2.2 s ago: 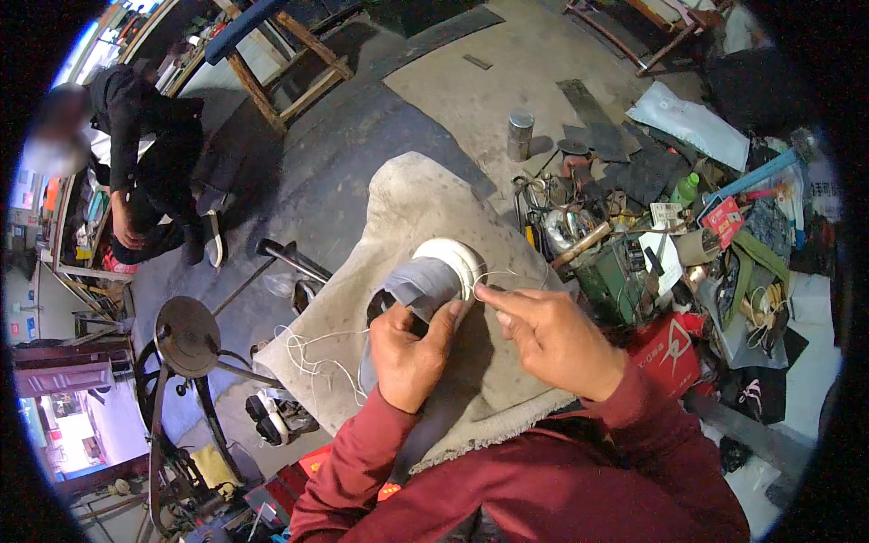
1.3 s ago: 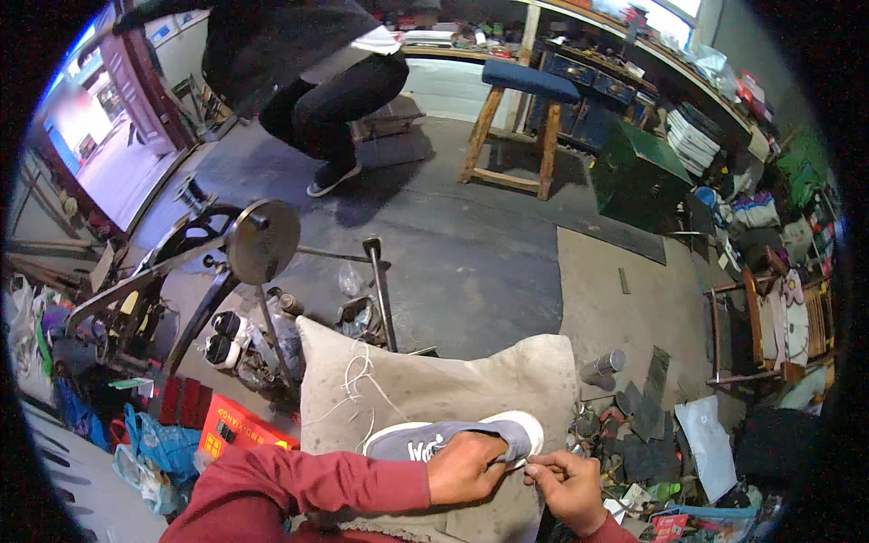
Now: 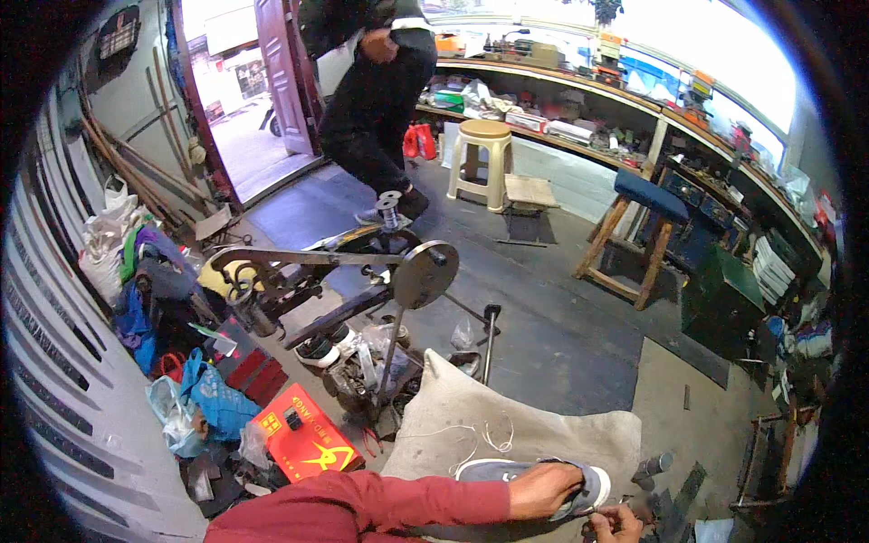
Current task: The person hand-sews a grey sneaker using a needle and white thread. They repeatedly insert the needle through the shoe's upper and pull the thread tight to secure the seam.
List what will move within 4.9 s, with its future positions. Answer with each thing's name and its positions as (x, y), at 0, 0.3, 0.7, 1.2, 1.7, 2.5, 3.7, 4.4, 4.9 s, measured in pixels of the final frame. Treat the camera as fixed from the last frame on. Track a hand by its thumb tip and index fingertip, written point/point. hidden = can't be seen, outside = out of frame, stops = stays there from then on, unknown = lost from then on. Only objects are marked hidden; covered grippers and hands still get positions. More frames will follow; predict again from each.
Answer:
grey sneaker with white sole: (543, 482) (541, 482) (542, 481) (541, 481) (565, 488) (547, 491) (572, 501) (554, 493) (548, 490)
sewing awl needle: (597, 512) (602, 510) hidden hidden hidden (592, 518) (620, 525) (589, 522) (581, 523)
white thread: (489, 434) (490, 436) (489, 436) (487, 435) (483, 447) (494, 462) (561, 463) (475, 449) (463, 414)
left hand: (574, 489)/(574, 486) (580, 492)/(576, 492) (570, 501)/(566, 496) (576, 494)/(576, 486) (580, 492)/(584, 482) (568, 470)/(560, 486) (591, 482)/(588, 477) (563, 403)/(569, 419) (483, 347)/(486, 363)
right hand: (594, 516)/(596, 511) (595, 512)/(600, 509) (583, 512)/(601, 511) (616, 535)/(620, 514) (625, 510)/(617, 523) (581, 517)/(586, 522) (616, 526)/(627, 515) (574, 511)/(581, 522) (568, 501)/(575, 521)

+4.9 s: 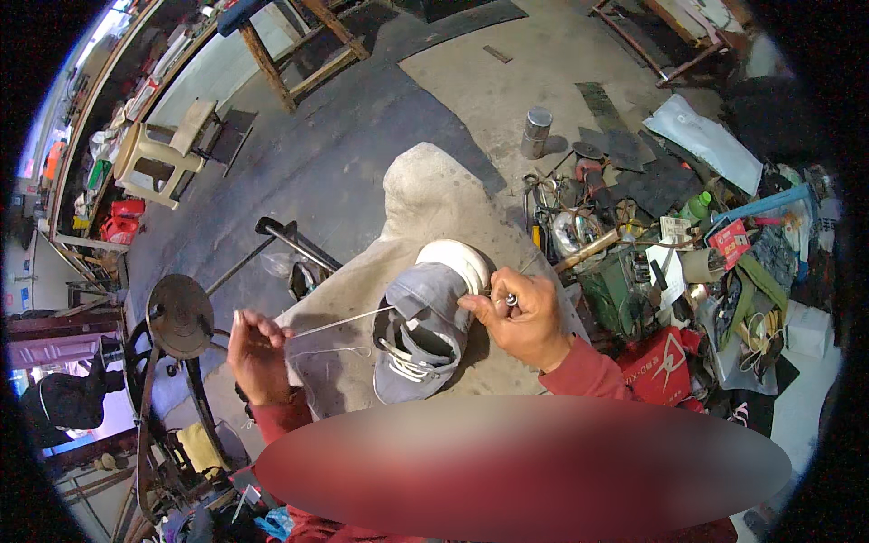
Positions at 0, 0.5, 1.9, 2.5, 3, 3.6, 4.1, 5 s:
grey sneaker with white sole: (428, 322) (433, 301) (441, 286) (435, 297) (429, 305) (414, 343) (403, 347) (452, 298)
sewing awl needle: (511, 300) (552, 240) (491, 283) (488, 289) (495, 291) (467, 305) (447, 311) hidden
white thread: (333, 326) (307, 356) (325, 351) (325, 351) (325, 351) (319, 352) (332, 340) (355, 306)
left hand: (234, 315)/(253, 315) (468, 357)/(432, 326) (460, 306)/(453, 296) (466, 313)/(447, 326) (463, 326)/(445, 327) (361, 366)/(369, 367) (388, 332)/(392, 330) (443, 284)/(445, 275)
right hand: (464, 302)/(500, 306) (551, 242)/(548, 230) (516, 298)/(490, 283) (505, 298)/(493, 284) (497, 299)/(497, 287) (475, 314)/(479, 299) (449, 318)/(457, 300) (483, 245)/(492, 228)

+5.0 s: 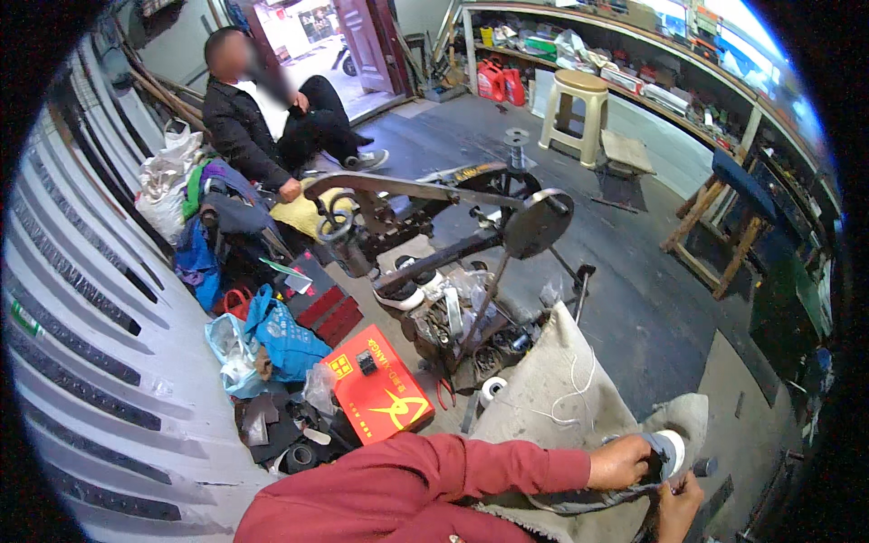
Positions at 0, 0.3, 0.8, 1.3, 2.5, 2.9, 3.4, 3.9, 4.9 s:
grey sneaker with white sole: (625, 478) (627, 477) (623, 484) (610, 490) (643, 478) (636, 473) (632, 473) (633, 471) (607, 464)
sewing awl needle: hidden hidden (688, 501) (670, 492) (656, 488) (653, 466) (700, 518) (697, 494) (648, 480)
white thread: (573, 394) (579, 391) (603, 406) hidden (636, 397) (635, 385) (631, 385) (677, 467) (559, 417)
left hand: (643, 471)/(642, 467) (650, 472)/(641, 466) (669, 454)/(651, 458) (657, 455)/(647, 457) (643, 463)/(666, 457) (653, 442)/(653, 438) (656, 431)/(651, 428) (635, 385)/(637, 402) (473, 338)/(483, 346)
right hand: (664, 482)/(672, 482) (662, 497)/(668, 496) (712, 520)/(701, 511) (658, 478)/(664, 487) (649, 498)/(659, 480) (647, 482)/(654, 466) (717, 513)/(720, 499) (700, 484)/(682, 488) (631, 461)/(642, 481)

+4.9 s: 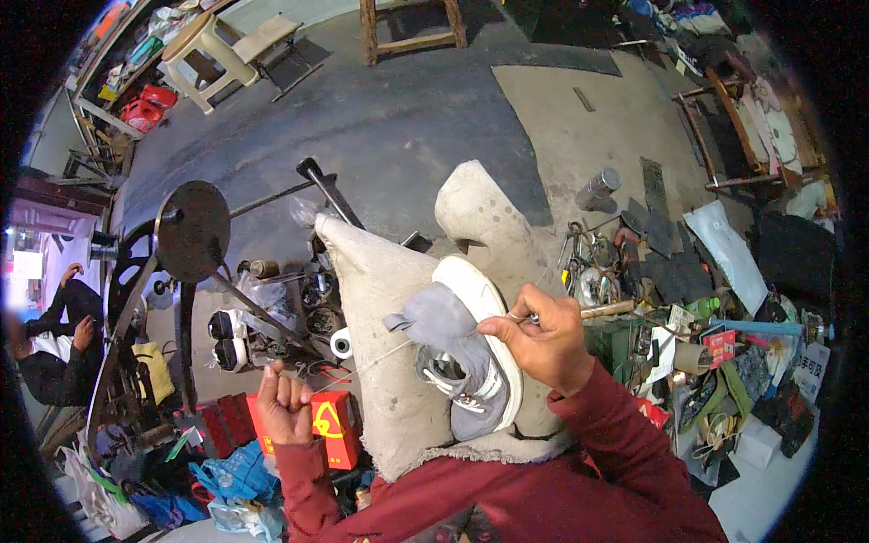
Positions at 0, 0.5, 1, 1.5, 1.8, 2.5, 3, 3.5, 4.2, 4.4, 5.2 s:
grey sneaker with white sole: (462, 346) (461, 343) (463, 346) (473, 345) (480, 345) (503, 333) (504, 329) (493, 339) (488, 341) (494, 336) (500, 329)
sewing awl needle: (527, 318) (600, 254) (511, 319) (514, 317) (507, 303) (513, 296) (527, 296) (519, 299) (519, 298) (527, 297) (537, 291)
white thread: (367, 361) (372, 353) (560, 308) hidden hidden hidden hidden hidden hidden hidden (469, 344)
left hand: (261, 367)/(273, 361) (295, 365)/(282, 345) (473, 331)/(468, 307) (472, 324)/(471, 306) (478, 325)/(478, 315) (492, 323)/(483, 332) (492, 317)/(489, 310) (483, 321)/(481, 315) (470, 336)/(470, 321) (463, 338)/(459, 320) (444, 336)/(456, 335)
right hand: (481, 324)/(521, 325) (580, 251)/(582, 243) (532, 351)/(514, 313) (543, 355)/(516, 316) (539, 325)/(514, 306) (538, 308)/(522, 298) (542, 308)/(534, 291) (536, 310)/(530, 301) (534, 305)/(524, 299) (543, 306)/(534, 295) (542, 301)/(547, 285)

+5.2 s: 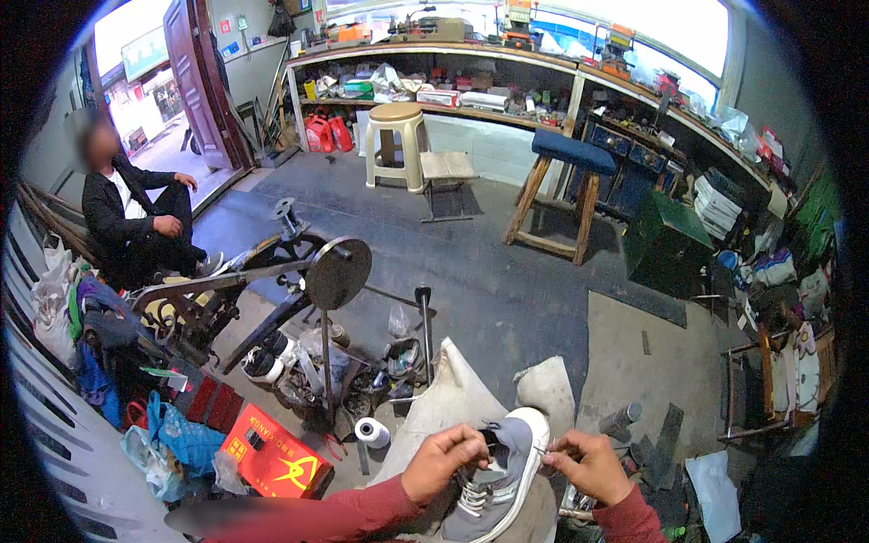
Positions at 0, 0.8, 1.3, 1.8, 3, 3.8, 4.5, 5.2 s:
grey sneaker with white sole: (502, 475) (508, 471) (514, 460) (518, 459) (493, 470) (510, 463) (506, 471) (503, 469)
sewing awl needle: (546, 453) (539, 450) (555, 451) (583, 458) (549, 455) (531, 460) (527, 456) (538, 458)
white thread: (492, 459) (469, 446) (457, 439) (451, 438) (456, 421) (516, 427) (517, 422) (515, 410)
left hand: (477, 448)/(484, 452) (501, 452)/(502, 452) (519, 455)/(515, 454) (521, 452)/(526, 449) (411, 394)/(412, 411) (513, 439)/(514, 434) (513, 435)/(511, 429) (512, 423)/(510, 418)
right hand: (547, 460)/(554, 453) (540, 454)/(552, 452) (543, 455)/(555, 445) (567, 458)/(579, 449) (515, 460)/(546, 454) (537, 471)/(532, 462) (531, 470)/(531, 457) (539, 462)/(541, 455)

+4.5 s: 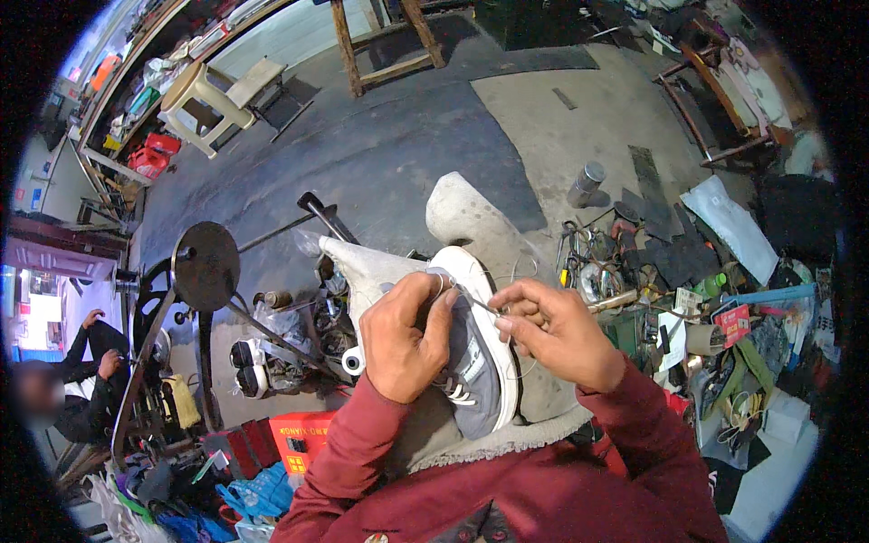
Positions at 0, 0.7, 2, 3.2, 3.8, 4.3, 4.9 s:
grey sneaker with white sole: (472, 345) (469, 343) (463, 343) (466, 343) (467, 340) (466, 339) (478, 327)
sewing awl needle: (489, 308) (503, 303) (523, 292) (535, 298) (495, 314) (495, 303) (493, 301)
white thread: (441, 282) (430, 271) (393, 322) (513, 319) (528, 293) hidden hidden
left hand: (450, 298)/(443, 293) (441, 285)/(434, 281) (318, 303)/(344, 297) (411, 351)/(409, 330) (466, 315)/(459, 289) (474, 316)/(471, 289) (485, 314)/(483, 287)
right hand: (504, 322)/(495, 306) (506, 308)/(505, 296) (490, 319)/(514, 299) (542, 314)/(530, 285) (517, 344)/(496, 311) (523, 315)/(494, 298) (516, 309)/(497, 297)

